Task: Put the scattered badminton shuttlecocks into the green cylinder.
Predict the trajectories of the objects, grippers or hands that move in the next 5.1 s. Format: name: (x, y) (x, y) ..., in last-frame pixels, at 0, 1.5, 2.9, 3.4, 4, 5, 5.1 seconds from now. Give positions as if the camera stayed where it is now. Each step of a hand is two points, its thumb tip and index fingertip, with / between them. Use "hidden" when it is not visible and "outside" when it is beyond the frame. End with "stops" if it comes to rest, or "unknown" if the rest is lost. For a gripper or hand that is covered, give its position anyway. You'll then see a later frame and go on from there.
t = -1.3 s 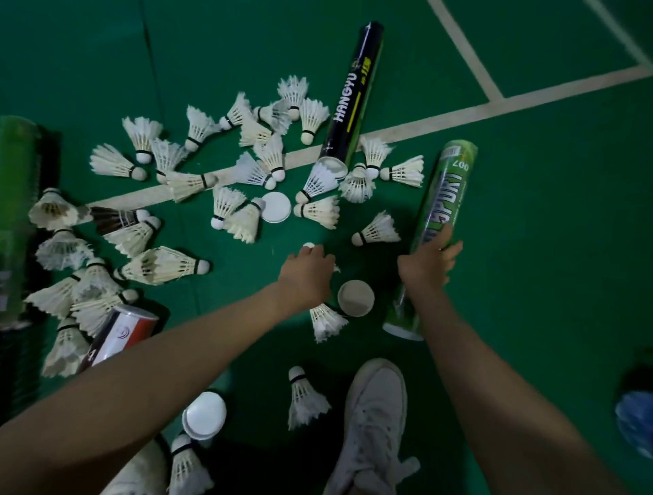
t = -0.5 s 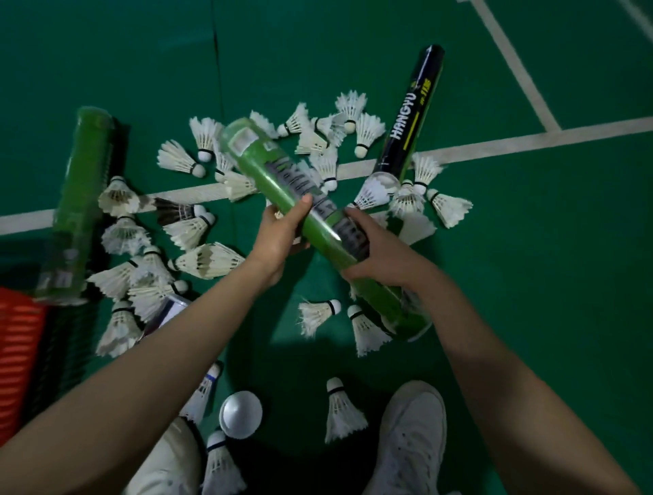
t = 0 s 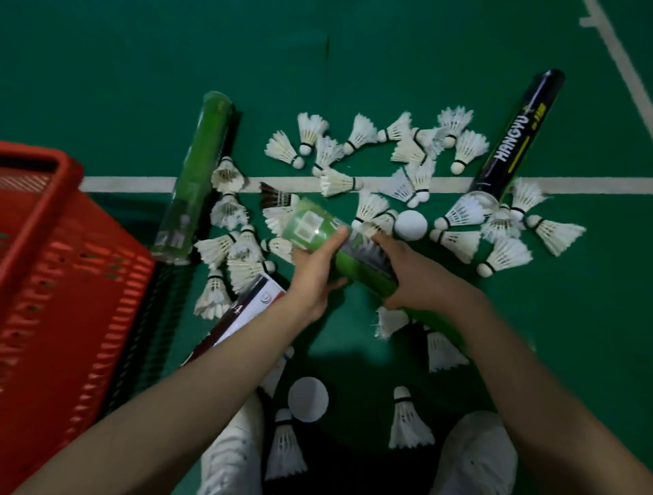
green shuttlecock tube with silver lettering: (372, 267) (476, 299) (486, 308) (483, 319) (471, 323) (503, 293) (510, 295)
white feather shuttlecock: (315, 252) (315, 252) (368, 260) hidden hidden hidden hidden
white shuttlecock with blue band: (276, 374) (276, 374) (276, 374) (276, 374) (307, 306) hidden hidden
left hand: (349, 228)/(332, 236) (320, 306)/(308, 298) (357, 264)/(366, 256) (313, 343)/(293, 312) (319, 304)/(316, 294) (364, 234)/(366, 217) (366, 229)/(377, 210)
right hand: (381, 304)/(369, 230) (390, 321)/(370, 264) (389, 297)/(388, 234) (381, 323)/(370, 259) (374, 327)/(362, 264) (406, 275)/(411, 213) (414, 273)/(420, 214)

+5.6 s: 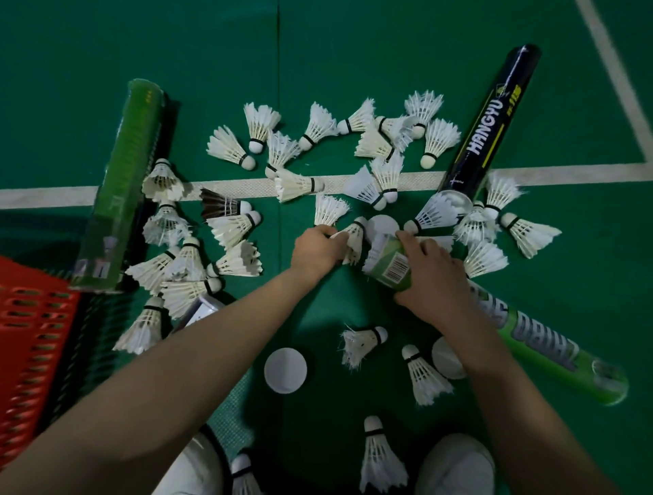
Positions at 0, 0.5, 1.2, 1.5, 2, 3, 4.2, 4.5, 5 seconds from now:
green shuttlecock tube with silver lettering: (497, 319) (486, 330) (484, 310) (485, 309) (479, 327) (429, 314) (427, 312) (410, 310) (403, 313)
white feather shuttlecock: (238, 261) (238, 261) (238, 261) (238, 261) (238, 261) (238, 261) (291, 263) (281, 258) hidden
white feather shuttlecock: (352, 241) (335, 258) hidden hidden hidden hidden hidden hidden hidden
white feather shuttlecock: (330, 211) (330, 211) (330, 211) (323, 228) (309, 262) (301, 282) hidden hidden hidden
left hand: (347, 234)/(346, 243) (319, 261)/(323, 241) (336, 248)/(340, 231) (319, 235)/(339, 199) (302, 257)/(297, 263) (277, 278)/(274, 267) (289, 284)/(286, 294) (263, 272)/(264, 236) (193, 291)/(176, 276)
right hand: (392, 293)/(399, 228) (382, 311)/(384, 240) (378, 295)/(379, 224) (381, 290)/(382, 223) (372, 315)/(369, 244) (329, 315)/(315, 246) (329, 306)/(323, 233) (313, 304)/(304, 228) (303, 311)/(289, 243)

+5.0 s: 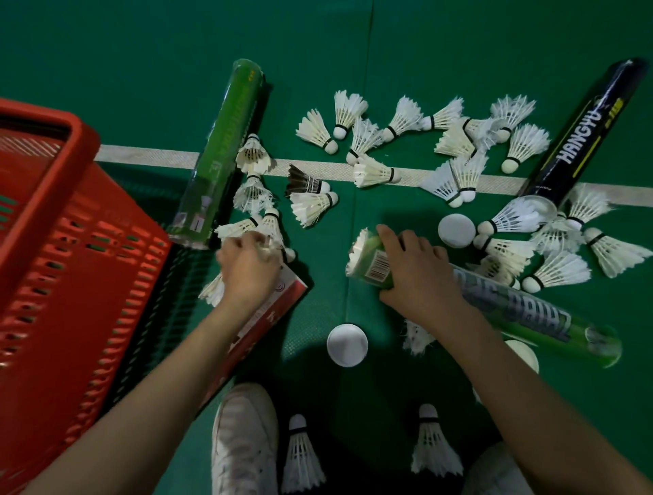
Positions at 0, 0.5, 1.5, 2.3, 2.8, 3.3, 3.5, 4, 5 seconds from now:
green shuttlecock tube with silver lettering: (488, 302) (492, 303) (486, 286) (490, 286) (495, 291) (487, 291) (489, 293) (495, 286) (566, 307)
white feather shuttlecock: (271, 252) (293, 234) (362, 233) hidden hidden hidden hidden hidden hidden
white feather shuttlecock: (269, 225) (269, 225) (269, 225) (303, 223) (356, 236) hidden hidden hidden hidden
white feather shuttlecock: (312, 206) (312, 206) (312, 206) (312, 206) (312, 206) (312, 206) (312, 206) (327, 200) hidden
left hand: (277, 254)/(261, 238) (284, 230)/(277, 229) (352, 246)/(366, 241) (324, 227)/(305, 238) (372, 245)/(361, 207) (369, 214)/(375, 196) (336, 206)/(337, 203) (328, 204)/(329, 200) (426, 246)/(427, 215)
right hand: (381, 287)/(378, 220) (384, 291)/(384, 223) (384, 278)/(378, 209) (385, 279)/(380, 213) (388, 282)/(387, 208) (378, 282)/(378, 207) (382, 279)/(381, 210) (390, 266)/(401, 209) (434, 279)/(443, 208)

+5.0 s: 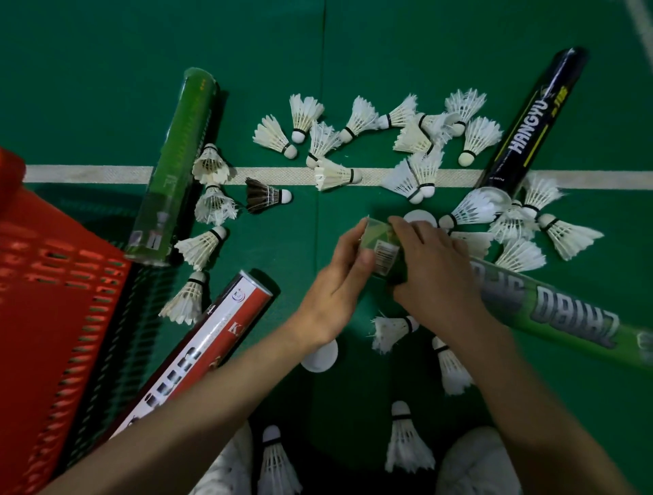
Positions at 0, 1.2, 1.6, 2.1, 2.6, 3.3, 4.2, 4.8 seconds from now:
green shuttlecock tube with silver lettering: (510, 297) (564, 392) (571, 387) (596, 379) (589, 385) (548, 378) (560, 377) (553, 377)
frayed white feather shuttlecock: (392, 332) (405, 306) hidden hidden hidden hidden hidden hidden
white feather shuttlecock: (452, 368) (452, 368) (452, 368) (455, 368) (403, 352) (386, 317) hidden hidden
white feather shuttlecock: (407, 440) (407, 440) (407, 440) (407, 440) (407, 440) (407, 440) (407, 440) (390, 424)
left hand: (371, 249)/(374, 218) (410, 308)/(423, 286) (462, 305)/(430, 275) (445, 374)/(445, 335) (404, 350)/(422, 323) (379, 296)/(408, 296) (402, 396)/(365, 375) (402, 399)/(380, 384)
right hand: (390, 279)/(392, 208) (443, 354)/(456, 283) (446, 347)/(462, 276) (479, 329)/(501, 271) (472, 337)/(492, 278) (431, 359)/(436, 288) (439, 368)/(437, 303) (437, 364)/(436, 301)

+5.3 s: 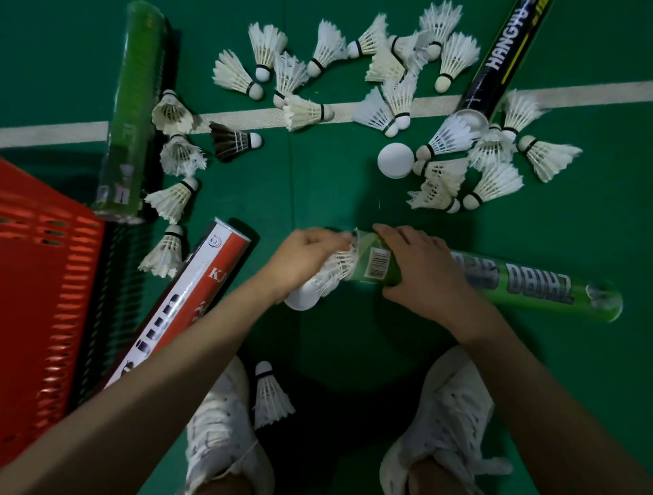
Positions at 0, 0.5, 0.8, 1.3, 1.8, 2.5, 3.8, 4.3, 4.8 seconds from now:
green shuttlecock tube with silver lettering: (486, 279) (431, 273) (426, 280) (422, 291) (462, 277) (475, 267) (558, 256) (508, 255) (475, 244)
white feather shuttlecock: (270, 396) (270, 396) (270, 396) (268, 395) (291, 258) (337, 246) hidden hidden hidden
white feather shuttlecock: (433, 197) (433, 197) (433, 197) (433, 197) (433, 197) (433, 197) (387, 181) (353, 186) (334, 187)
left hand: (348, 231)/(352, 247) (284, 194)/(320, 213) (264, 266)/(264, 270) (287, 371)/(265, 343) (299, 239)/(302, 232) (319, 165)/(350, 196) (385, 186)/(382, 189) (349, 183)/(347, 185) (346, 187)/(343, 157)
right hand: (377, 283)/(373, 217) (325, 287)/(312, 217) (321, 296)/(307, 232) (326, 313)/(310, 251) (357, 285)/(359, 225) (366, 274)/(367, 207) (447, 219)/(476, 161) (395, 236)/(410, 172) (372, 236)/(383, 165)

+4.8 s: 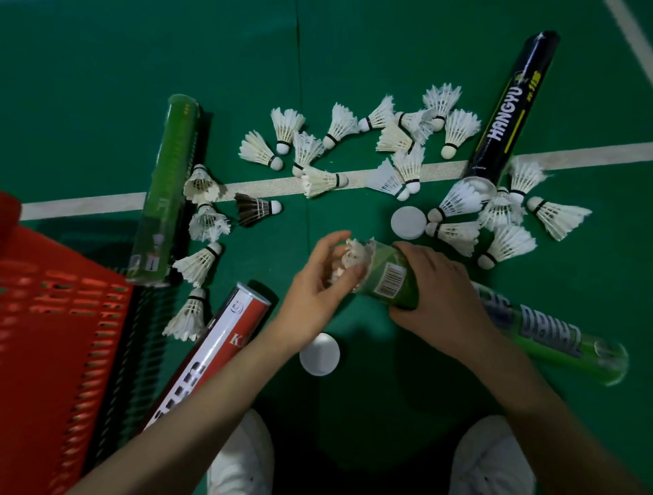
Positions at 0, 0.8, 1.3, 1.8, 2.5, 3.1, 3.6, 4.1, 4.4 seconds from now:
green shuttlecock tube with silver lettering: (492, 316) (529, 316) (539, 298) (532, 307) (506, 319) (513, 325) (508, 322) (498, 320) (493, 318)
bluish-white plastic shuttlecock: (387, 180) (387, 180) (391, 180) (383, 227) (372, 252) (378, 258) hidden hidden hidden
left hand: (362, 262)/(357, 234) (395, 218)/(386, 209) (393, 190)/(388, 187) (378, 227)/(365, 214) (384, 260)/(376, 241) (398, 258)/(391, 255) (405, 279)/(392, 264) (384, 281)/(364, 264) (360, 266)/(366, 264)
right hand: (388, 306)/(395, 237) (417, 283)/(433, 225) (429, 257)/(448, 202) (423, 279)/(441, 220) (403, 303)/(414, 234) (404, 311)/(412, 244) (398, 310)/(403, 244) (386, 303)/(393, 240) (389, 301)/(396, 239)

